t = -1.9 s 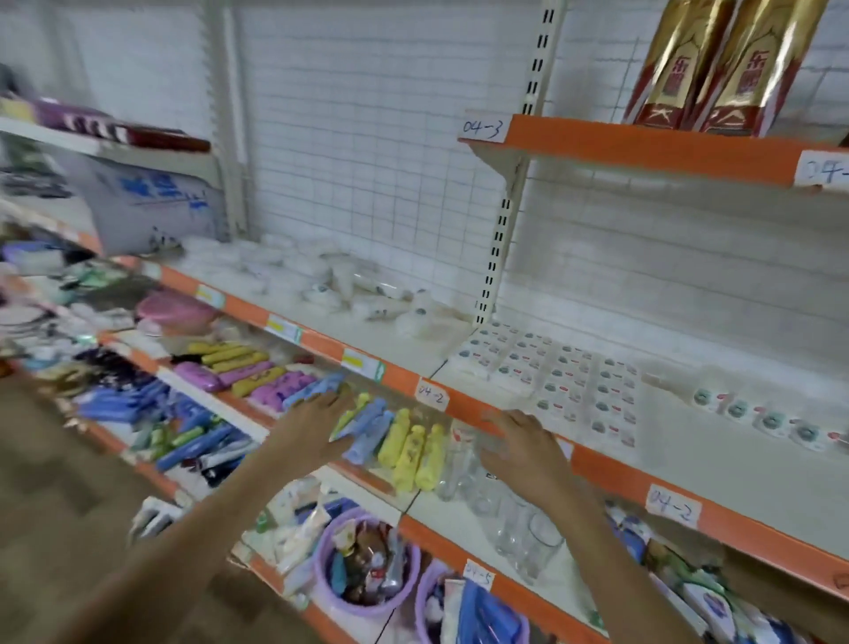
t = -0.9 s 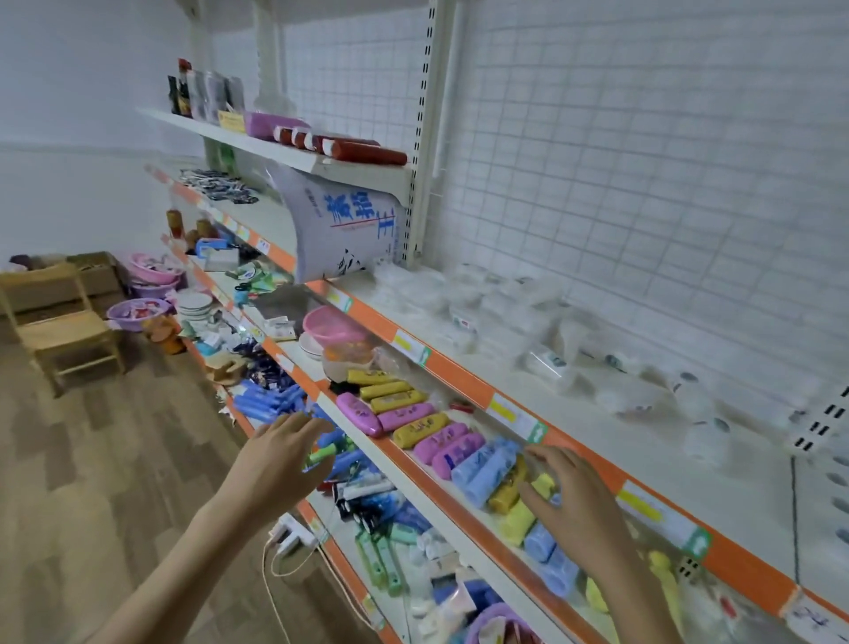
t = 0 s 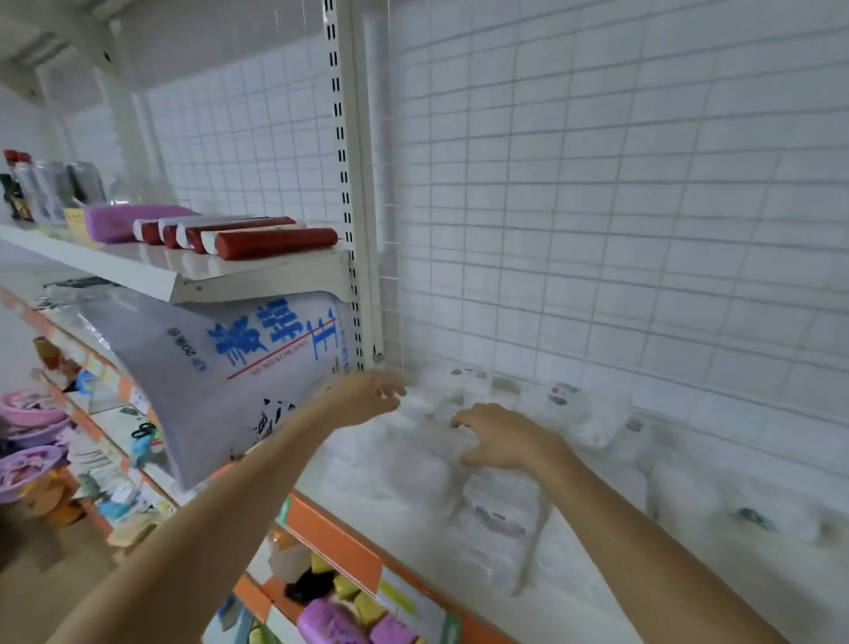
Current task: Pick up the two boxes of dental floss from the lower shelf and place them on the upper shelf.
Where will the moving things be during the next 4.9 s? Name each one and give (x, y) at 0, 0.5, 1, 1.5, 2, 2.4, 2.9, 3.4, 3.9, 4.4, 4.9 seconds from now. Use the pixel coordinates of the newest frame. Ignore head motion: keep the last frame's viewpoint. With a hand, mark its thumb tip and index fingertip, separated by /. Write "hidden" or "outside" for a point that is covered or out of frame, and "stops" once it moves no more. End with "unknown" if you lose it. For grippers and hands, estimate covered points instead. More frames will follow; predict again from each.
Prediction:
clear dental floss box: hidden (406, 400) (399, 414) (379, 401) (420, 385) (528, 431) outside hidden hidden hidden hidden
clear dental floss box: hidden (457, 408) (454, 415) (463, 425) (514, 439) (723, 622) hidden hidden hidden hidden hidden
left hand: (399, 400)/(406, 390) (391, 433)/(418, 407) (393, 418)/(400, 404) (372, 357)/(366, 395) (407, 340)/(418, 374) (502, 427)/(513, 405) outside unknown
right hand: (457, 453)/(449, 417) (460, 464)/(437, 413) (454, 453)/(460, 406) (478, 404)/(465, 403) (513, 468)/(502, 402) outside/(754, 602) unknown

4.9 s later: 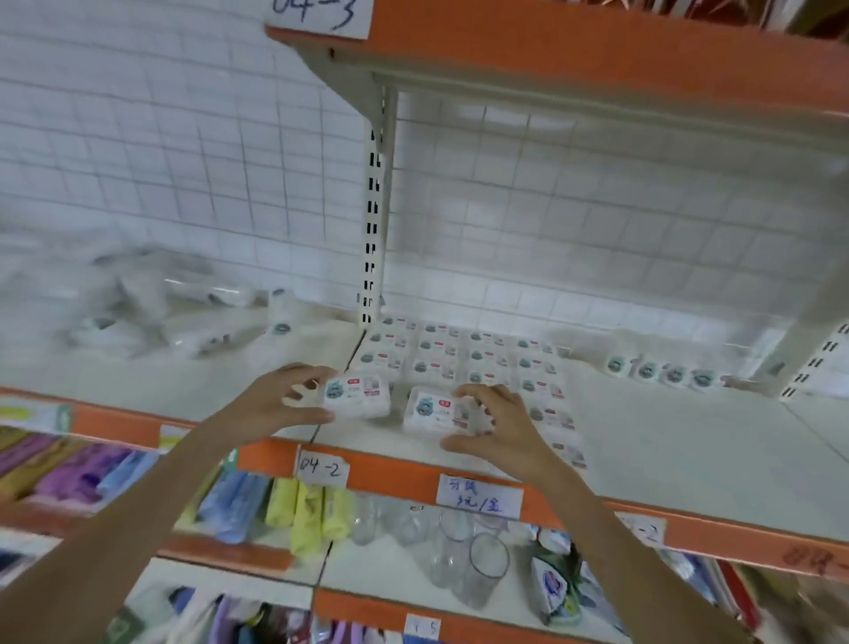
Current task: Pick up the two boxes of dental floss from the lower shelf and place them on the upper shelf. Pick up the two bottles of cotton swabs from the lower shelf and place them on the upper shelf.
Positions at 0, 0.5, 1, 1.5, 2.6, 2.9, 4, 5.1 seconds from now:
clear dental floss box: (356, 394) (361, 422) (353, 419) stops
clear dental floss box: (439, 412) (426, 431) (418, 432) stops
clear cotton swab bottle: hidden hidden hidden hidden hidden hidden (3, 292) (185, 272)
left hand: (333, 421)/(346, 376) (334, 442)/(344, 395) (344, 437)/(350, 388) (345, 435)/(349, 402) outside outside outside (144, 255)/(163, 230)
right hand: (438, 441)/(450, 393) (426, 461)/(439, 407) (541, 436)/(589, 419) (524, 463)/(555, 431) outside outside outside/(0, 377) (207, 285)/(219, 266)

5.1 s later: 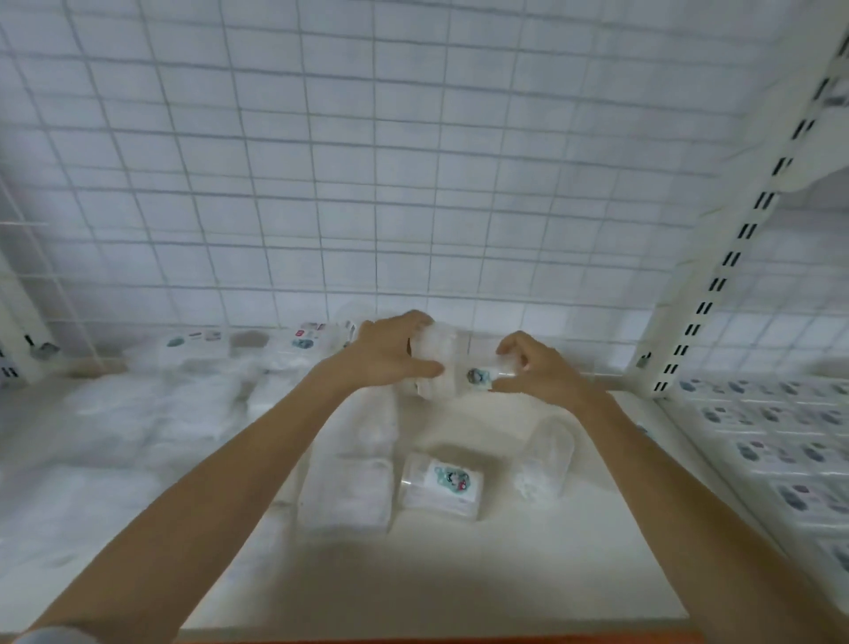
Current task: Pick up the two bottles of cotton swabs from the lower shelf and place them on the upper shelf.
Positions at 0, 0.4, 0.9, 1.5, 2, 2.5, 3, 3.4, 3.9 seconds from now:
clear cotton swab bottle: (435, 360) (417, 301) (502, 347) outside outside outside outside outside outside
clear cotton swab bottle: (488, 376) (504, 326) (646, 399) outside hidden hidden outside outside outside
left hand: (445, 365)/(435, 321) (443, 306)/(427, 282) (509, 315)/(529, 330) outside outside outside outside outside outside
right hand: (492, 384)/(497, 354) (519, 306)/(523, 294) (657, 349)/(644, 350) outside unknown

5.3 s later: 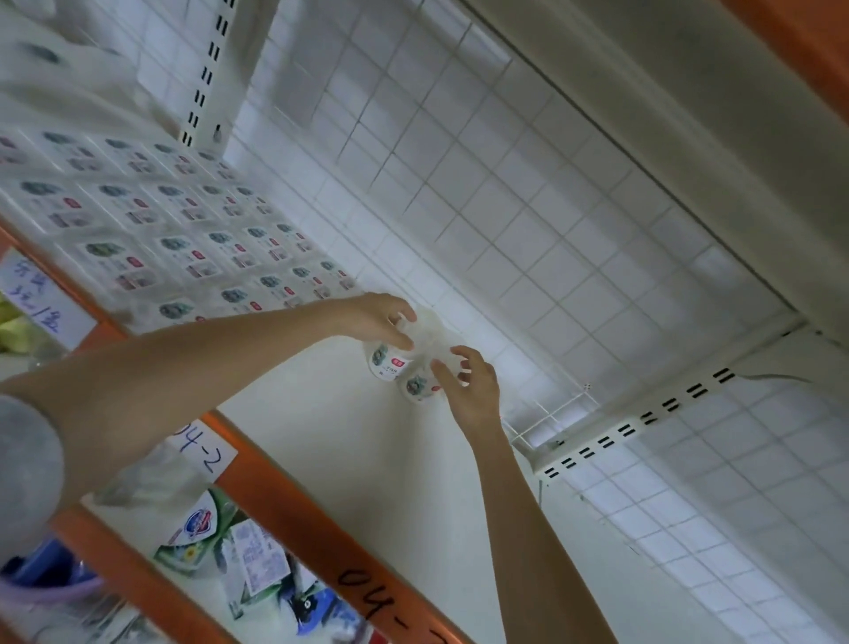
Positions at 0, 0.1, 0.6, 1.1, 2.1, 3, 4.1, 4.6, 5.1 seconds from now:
left hand: (417, 346)/(414, 318) (417, 345)/(413, 317) (414, 339)/(414, 311) (417, 341)/(414, 312) (420, 339)/(412, 318) (409, 323)/(409, 293) unknown
right hand: (435, 361)/(447, 350) (437, 360)/(449, 352) (442, 362)/(448, 356) (441, 363)/(448, 360) (437, 360)/(447, 358) (457, 376)/(469, 362) outside outside outside

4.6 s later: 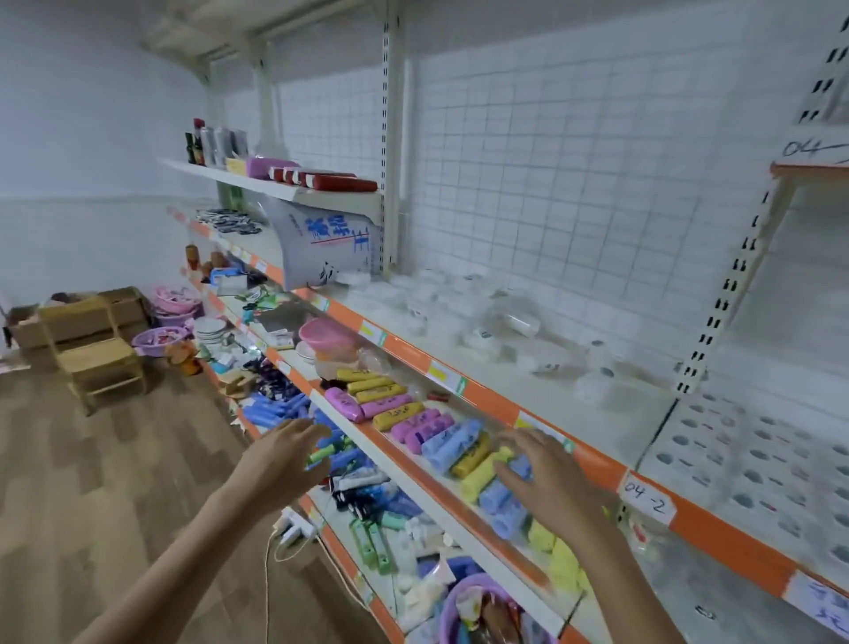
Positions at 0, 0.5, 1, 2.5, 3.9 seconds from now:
clear cotton swab bottle: (484, 343) (484, 343) (484, 343) (504, 321) (582, 449)
clear cotton swab bottle: (521, 320) (521, 320) (521, 320) (533, 343) (689, 583)
left hand: (333, 449)/(337, 421) (445, 332)/(449, 313) (472, 340)/(490, 327) (516, 322)/(519, 310) (613, 439)/(621, 449)
right hand: (496, 458)/(494, 432) (521, 324)/(524, 311) (515, 313)/(522, 302) (525, 327)/(540, 316) (679, 512)/(709, 524)

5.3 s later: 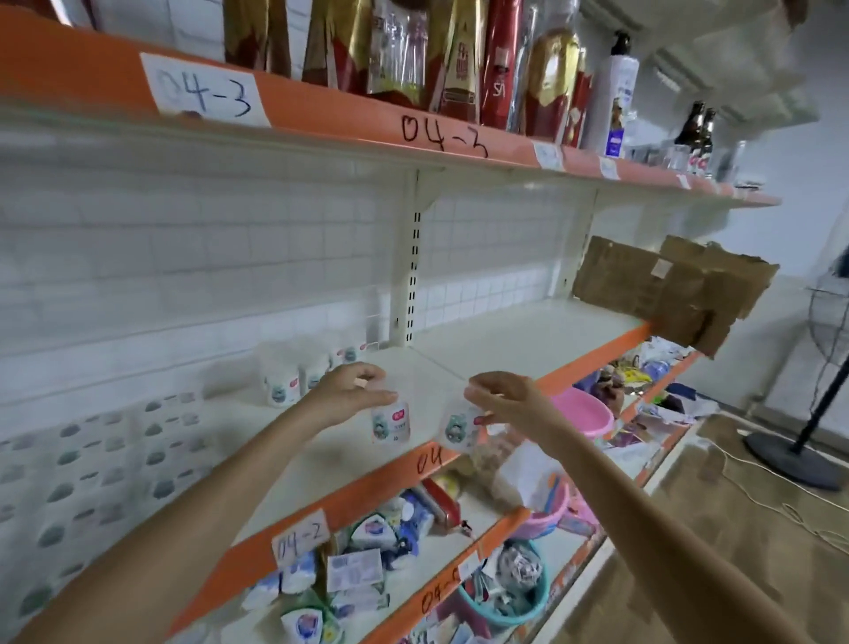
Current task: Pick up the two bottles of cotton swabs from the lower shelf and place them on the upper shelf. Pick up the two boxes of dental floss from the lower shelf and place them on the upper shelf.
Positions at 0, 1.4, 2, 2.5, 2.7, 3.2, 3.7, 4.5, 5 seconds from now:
clear cotton swab bottle: (390, 414) (356, 357) (358, 358) (358, 358) (359, 357) (357, 366) stops
clear cotton swab bottle: (460, 420) (382, 353) (381, 351) (379, 353) (379, 352) hidden hidden (378, 358) (378, 358)
left hand: (401, 396)/(388, 378) (354, 347)/(349, 337) (347, 351)/(345, 342) (348, 347)/(345, 340) (351, 346)/(346, 339) (283, 365)/(285, 351) (288, 368)/(286, 359) (303, 430)/(283, 416) outside
right hand: (466, 395)/(467, 387) (378, 347)/(373, 336) (376, 343)/(375, 338) (379, 343)/(374, 340) (379, 346)/(373, 338) (324, 352)/(311, 341) (319, 361)/(307, 353) (410, 395)/(393, 369) outside/(380, 635)

